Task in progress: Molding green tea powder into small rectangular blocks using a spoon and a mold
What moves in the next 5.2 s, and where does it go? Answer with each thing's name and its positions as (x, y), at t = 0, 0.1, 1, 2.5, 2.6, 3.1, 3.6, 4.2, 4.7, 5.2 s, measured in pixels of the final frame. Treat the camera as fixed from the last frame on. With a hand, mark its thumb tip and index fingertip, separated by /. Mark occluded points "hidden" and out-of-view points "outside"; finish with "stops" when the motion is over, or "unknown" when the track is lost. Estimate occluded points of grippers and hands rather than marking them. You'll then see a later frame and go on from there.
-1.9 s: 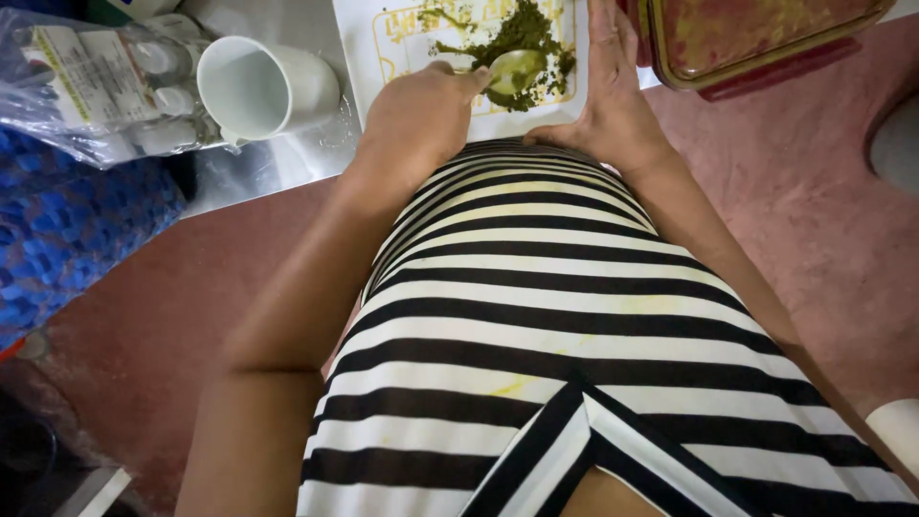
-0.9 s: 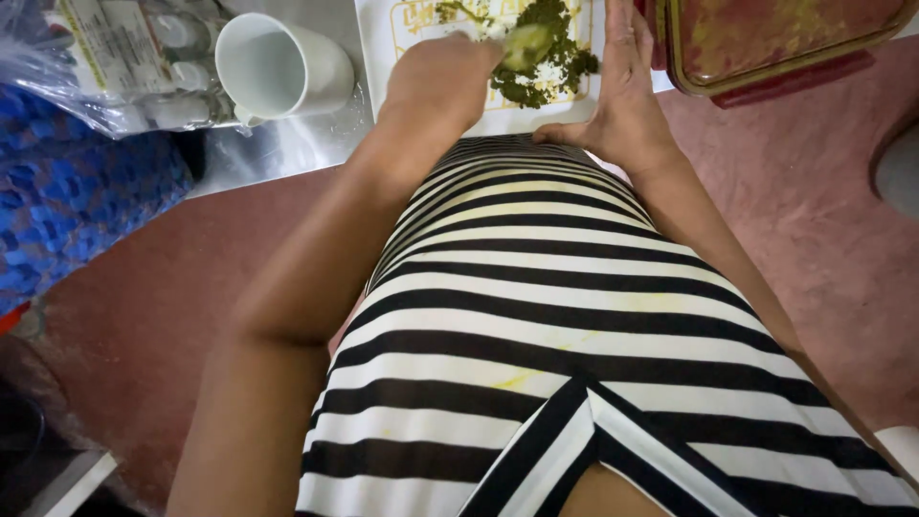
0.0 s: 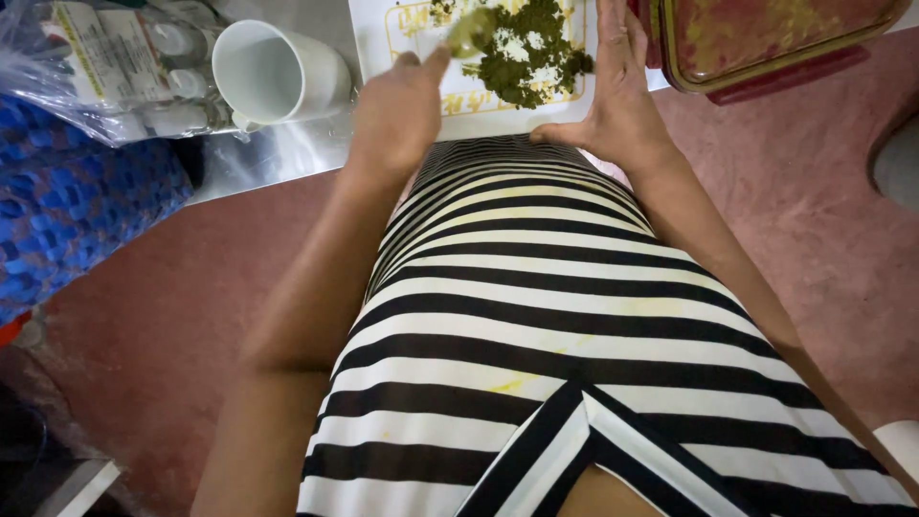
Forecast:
metal spoon: (462, 42) (452, 32) (483, 58) (414, 20) (456, 42) (505, 52) hidden hidden (535, 14) (549, 41)
left hand: (429, 72)/(443, 53) (410, 73)/(430, 44) (434, 89)/(465, 67) (381, 65)/(393, 19) (432, 87)/(433, 52) (483, 53)/(474, 80) (467, 41)/(487, 2) (475, 34)/(504, 10) (489, 48)/(526, 9) (475, 81)/(524, 31)

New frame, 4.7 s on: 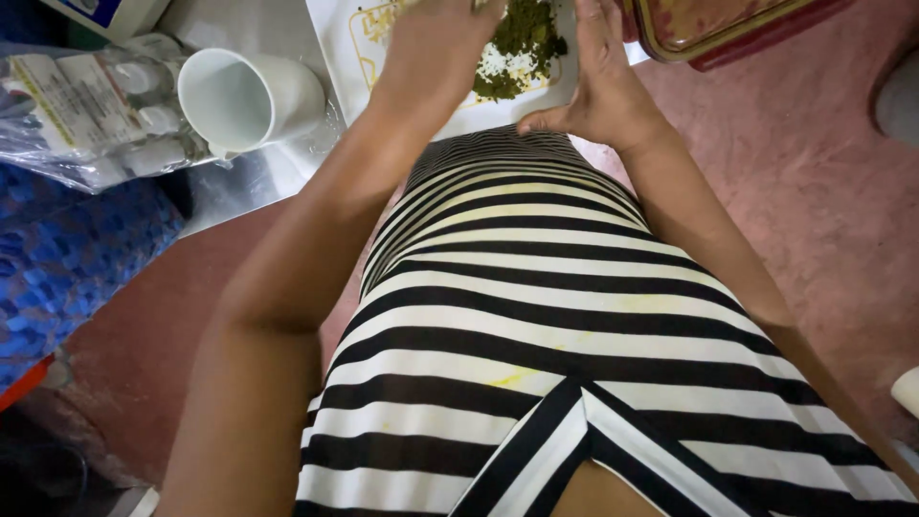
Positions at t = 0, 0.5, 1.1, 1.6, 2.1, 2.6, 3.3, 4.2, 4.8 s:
metal spoon: (503, 4) (520, 31) (522, 35) (492, 71) (507, 68) (520, 71) (528, 69) (487, 73) (457, 84)
left hand: (460, 45)/(492, 1) (450, 81)/(493, 23) (466, 83)/(498, 37) (443, 106)/(465, 81) (469, 104)/(493, 54) (461, 111)/(498, 65) (480, 98)/(504, 65) (447, 106)/(471, 77) (425, 97)/(439, 85)

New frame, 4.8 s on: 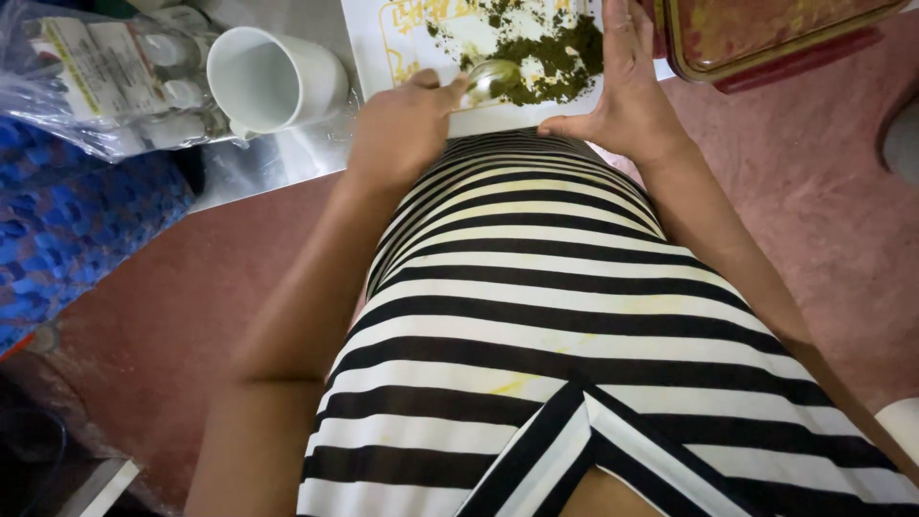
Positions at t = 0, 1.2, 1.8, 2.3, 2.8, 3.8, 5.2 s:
metal spoon: (481, 83) (525, 37) (523, 12) outside (550, 1) (502, 84) (501, 68)
left hand: (448, 94)/(462, 83) (481, 76)/(503, 32) (415, 27)/outside (462, 50)/outside (474, 39)/outside (452, 102)/(484, 84) (462, 99)/(478, 73)

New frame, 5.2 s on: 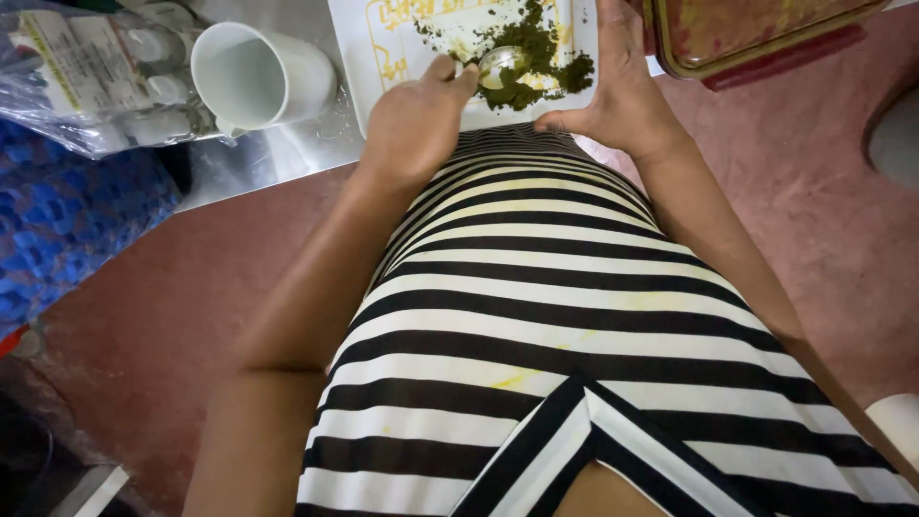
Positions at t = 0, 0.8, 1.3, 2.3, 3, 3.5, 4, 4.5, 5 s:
metal spoon: (491, 68) (467, 86) (479, 43) (516, 30) (489, 68) (502, 7) (541, 24) (513, 60) (484, 96)
left hand: (452, 98)/(468, 72) (422, 113)/(449, 92) (427, 83)/(458, 58) (466, 61)/(495, 49) (452, 89)/(468, 78) (430, 44)/(475, 13) (435, 73)/(488, 47) (408, 73)/(467, 54) (433, 115)/(464, 101)

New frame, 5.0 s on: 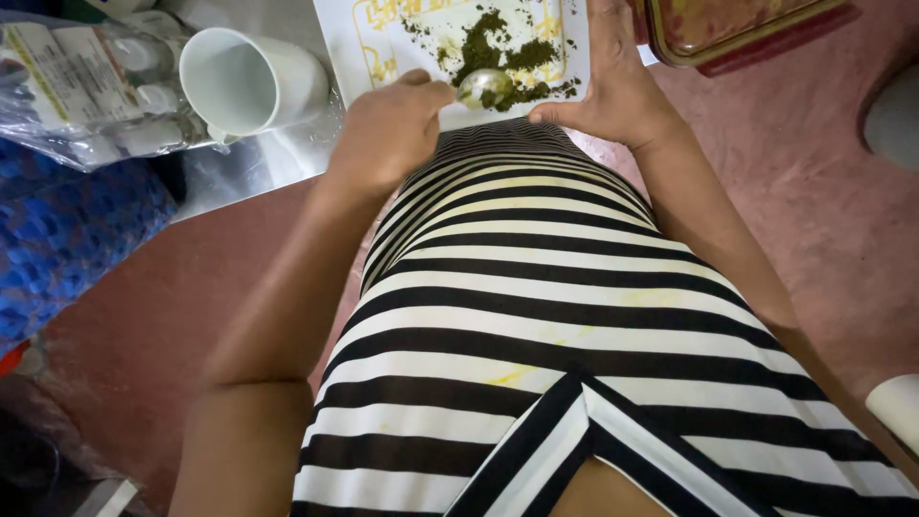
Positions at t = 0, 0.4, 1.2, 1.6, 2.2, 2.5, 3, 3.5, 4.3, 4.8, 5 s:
metal spoon: (474, 90) (482, 68) (462, 56) (460, 77) (455, 30) outside (512, 32) (470, 63) (478, 62) (488, 60) (532, 72)
left hand: (423, 112)/(454, 97) (420, 101)/(454, 77) (417, 98)/(448, 72) (420, 101)/(435, 102) (413, 74)/(439, 36) (392, 33)/outside (464, 62)/(490, 43) (418, 90)/(447, 78) (424, 82)/(456, 64) (437, 85)/(459, 77) (488, 91)/(507, 84)

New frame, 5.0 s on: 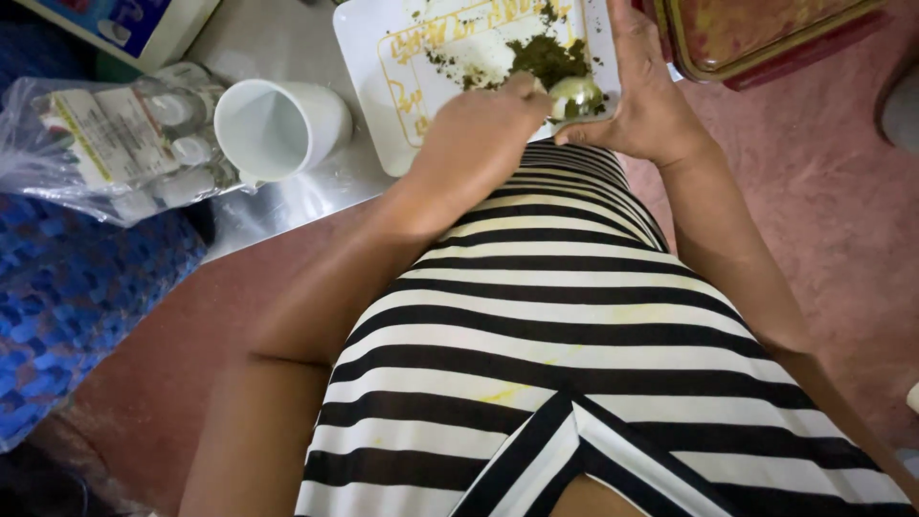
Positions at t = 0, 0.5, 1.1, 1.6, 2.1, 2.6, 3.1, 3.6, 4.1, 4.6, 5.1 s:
metal spoon: (563, 98) (569, 93) (528, 96) (509, 78) (482, 84) (484, 110) (442, 38) (463, 4) (541, 34) (513, 77) (546, 69)
left hand: (518, 119)/(537, 110) (522, 113)/(548, 102) (481, 127)/(502, 109) (455, 111)/(486, 102) (435, 105)/(462, 92) (438, 135)/(456, 139) (412, 75)/(415, 53) (412, 59)/(443, 11) (469, 79)/(523, 29) (466, 106)/(491, 84) (489, 111)/(519, 86)

